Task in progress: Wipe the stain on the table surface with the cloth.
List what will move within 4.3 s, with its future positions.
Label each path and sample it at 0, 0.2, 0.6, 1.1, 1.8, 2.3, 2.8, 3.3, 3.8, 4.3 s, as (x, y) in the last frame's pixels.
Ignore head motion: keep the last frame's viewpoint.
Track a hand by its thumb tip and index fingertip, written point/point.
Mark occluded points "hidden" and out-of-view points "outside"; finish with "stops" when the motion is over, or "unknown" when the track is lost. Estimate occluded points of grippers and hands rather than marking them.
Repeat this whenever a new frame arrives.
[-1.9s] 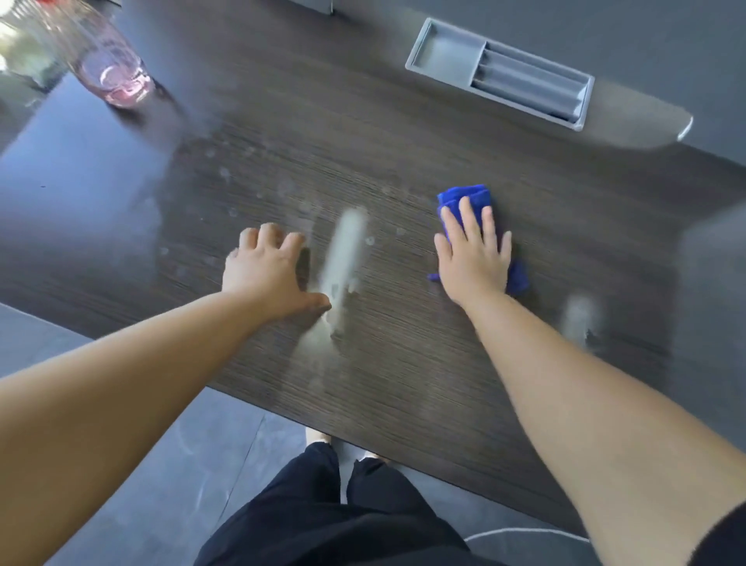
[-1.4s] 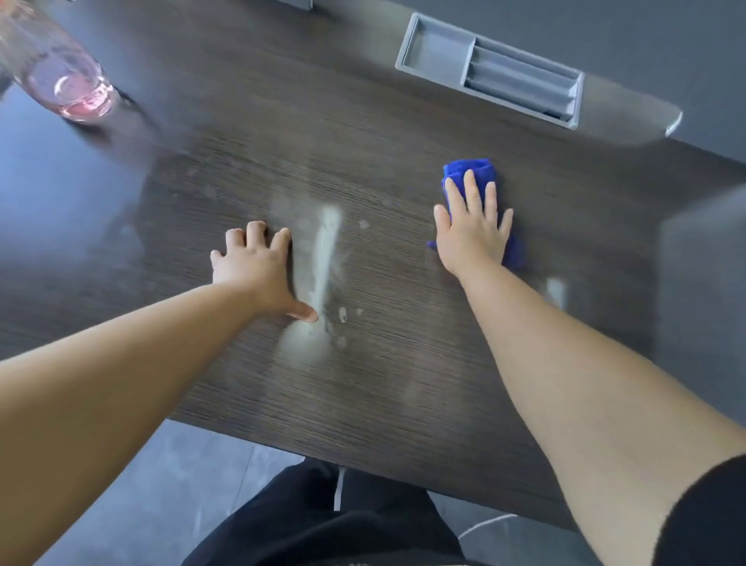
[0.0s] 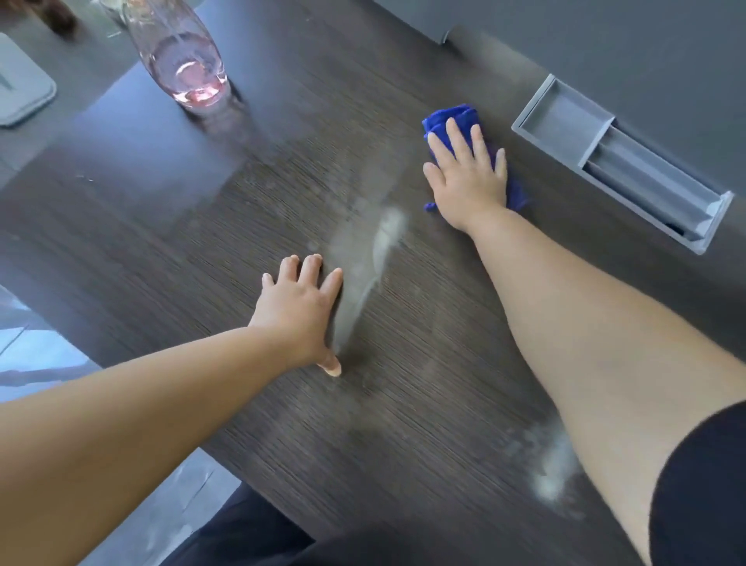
blue cloth: (473, 160) (401, 194) (386, 174) (285, 247) (264, 298) (282, 382) (363, 448) (415, 518) (381, 441) (364, 351)
left hand: (342, 372)/(337, 264) (343, 368)/(338, 260) (346, 342)/(337, 265) (193, 309)/(169, 259) (117, 338)/(122, 284) (135, 347)/(136, 297) (191, 429)/(213, 382) (254, 471)/(269, 422) (250, 467)/(274, 417) (246, 467)/(278, 412)
right hand: (430, 162)/(436, 132) (356, 227)/(355, 190) (332, 191)/(340, 153) (226, 277)/(235, 231) (225, 333)/(226, 292) (244, 404)/(242, 361) (317, 453)/(326, 403) (368, 523)/(374, 469) (332, 458)/(337, 407) (317, 365)/(321, 322)

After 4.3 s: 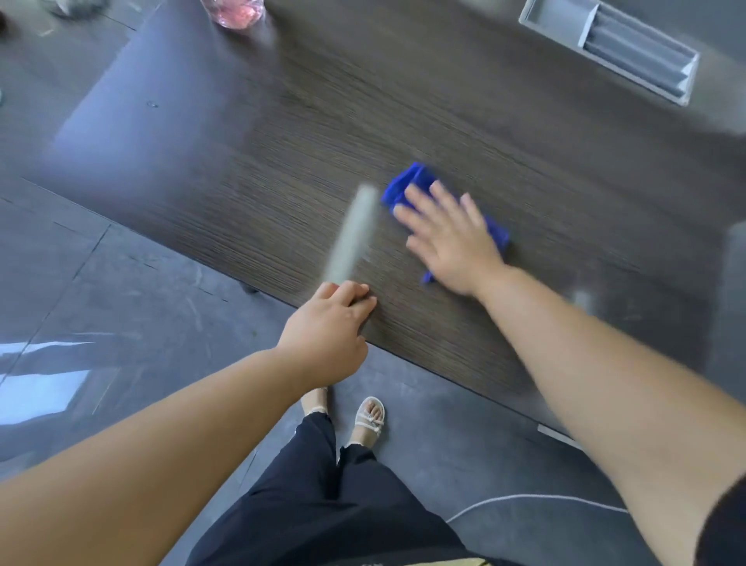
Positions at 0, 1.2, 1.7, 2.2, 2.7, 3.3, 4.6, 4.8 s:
blue cloth: (444, 218) (615, 393) (694, 436) (662, 382) (633, 310) (706, 452) outside outside
left hand: (372, 324)/(385, 278) (473, 387)/(473, 347) (527, 394)/(531, 350) (528, 344)/(532, 311) (539, 320)/(543, 294) (657, 384)/(658, 354) (661, 315)/(657, 256) (669, 291)/(657, 249)
right hand: (407, 238)/(396, 208) (572, 354)/(598, 335) (653, 387)/(686, 374) (622, 333)/(655, 321) (590, 276)/(615, 259) (659, 435)/(663, 407) (727, 340)/(729, 319) outside

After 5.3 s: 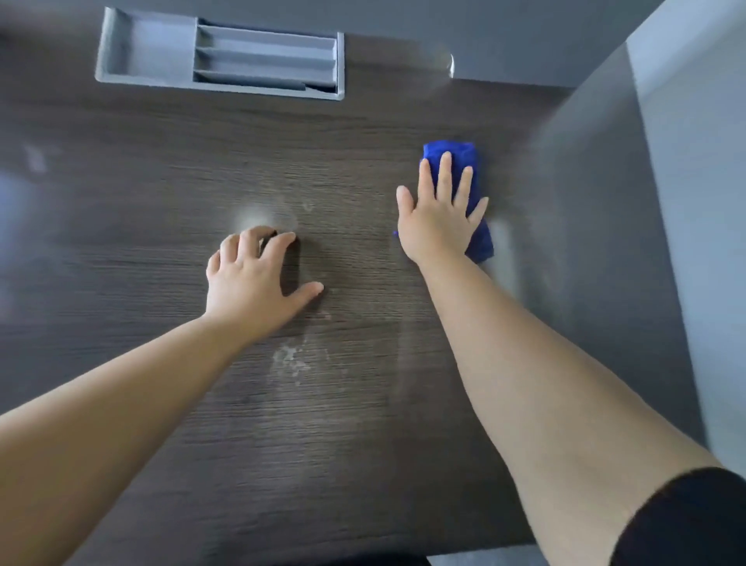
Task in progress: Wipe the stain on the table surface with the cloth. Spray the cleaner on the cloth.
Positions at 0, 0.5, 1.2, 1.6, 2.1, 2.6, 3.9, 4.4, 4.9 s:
blue cloth: (456, 204) (389, 178) (256, 373) (281, 342) (189, 342) (173, 427) outside outside outside
left hand: (320, 282)/(290, 228) (190, 293)/(163, 257) (156, 391)/(125, 359) (129, 399)/(124, 358) (10, 516)/(19, 473) outside outside outside outside
right hand: (404, 188)/(425, 159) (327, 172)/(348, 138) (213, 438)/(199, 385) (211, 370)/(220, 315) (104, 365)/(127, 307) (98, 446)/(113, 388) outside outside outside

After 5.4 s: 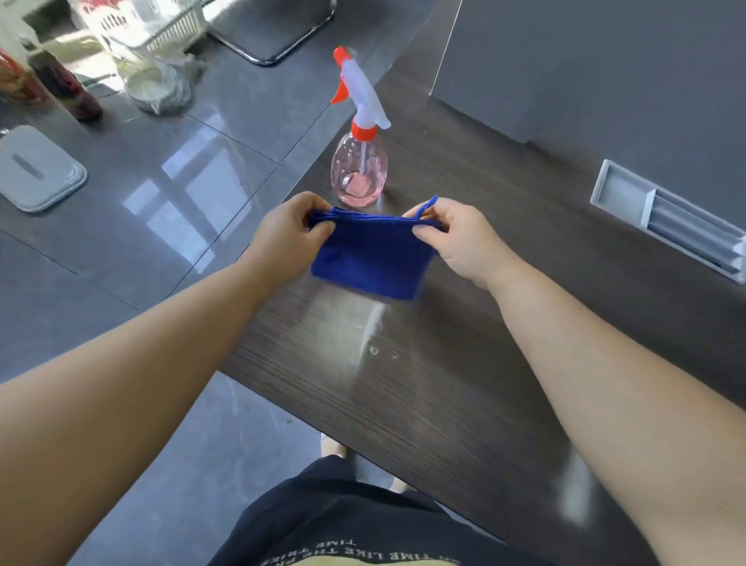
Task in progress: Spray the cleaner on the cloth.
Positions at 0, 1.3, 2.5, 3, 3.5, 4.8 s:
blue cloth: (373, 253) (372, 292) (368, 282) stops
pink spray bottle with red and white trigger: (360, 161) (360, 161) (472, 270) (461, 326) (479, 329) (444, 314)
left hand: (328, 222)/(332, 215) (336, 321)/(336, 299) (352, 305)/(352, 264) (356, 323)/(355, 276) (352, 335)/(361, 285) (350, 352)/(359, 288)
right hand: (420, 230)/(405, 223) (387, 266)/(382, 250) (436, 215)/(426, 159) (388, 288)/(368, 273) (405, 293)/(387, 288) (374, 275)/(373, 275)

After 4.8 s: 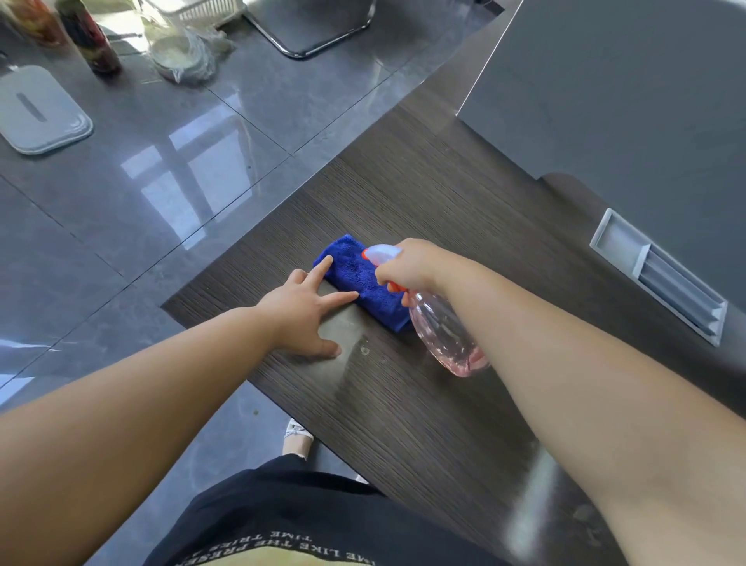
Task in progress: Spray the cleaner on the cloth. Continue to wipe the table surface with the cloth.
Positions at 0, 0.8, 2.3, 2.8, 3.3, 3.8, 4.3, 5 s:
blue cloth: (366, 282) (366, 282) (366, 282) (366, 282) (373, 288) (373, 288) (368, 320) (406, 319)
pink spray bottle with red and white trigger: (439, 327) (479, 370) (501, 382) (470, 279) (437, 197) (439, 185) stops
left hand: (342, 348)/(361, 287) (349, 354)/(364, 287) (344, 304)/(343, 261) (351, 285)/(351, 243) (347, 297)/(350, 241) (341, 285)/(348, 249) (351, 287)/(339, 287) (304, 299)/(297, 270)
right hand: (379, 276)/(378, 277) (415, 319)/(406, 322) (440, 326)/(433, 324) (448, 209)/(445, 189) (418, 187)/(455, 161) (421, 234)/(453, 215) (396, 310)/(394, 305) (395, 330)/(395, 321)

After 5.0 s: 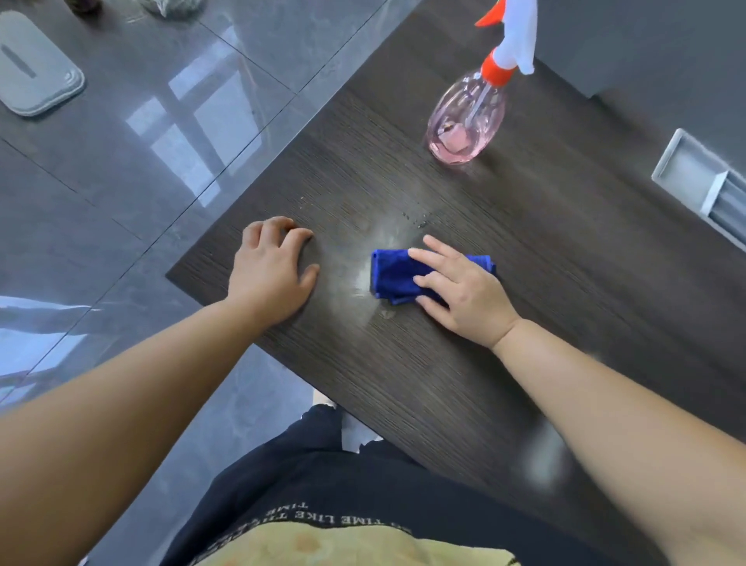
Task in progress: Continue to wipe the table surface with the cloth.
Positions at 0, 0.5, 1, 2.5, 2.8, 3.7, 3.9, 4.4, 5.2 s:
blue cloth: (431, 277) (372, 198) (351, 264) (444, 359) (482, 336) (428, 330) (352, 334) (266, 270) (499, 430)
left hand: (317, 261)/(306, 228) (285, 263)/(282, 249) (282, 270)/(282, 266) (358, 327)/(355, 310) (354, 363)/(347, 339) (276, 353)/(291, 340) (253, 354)/(266, 340) (196, 345)/(210, 338) (354, 376)/(358, 359)
right hand: (419, 289)/(419, 280) (329, 207)/(338, 164) (311, 301)/(300, 263) (405, 389)/(399, 346) (428, 328)/(454, 290) (380, 331)/(396, 289) (313, 365)/(313, 320) (221, 298)/(217, 249) (458, 438)/(467, 397)

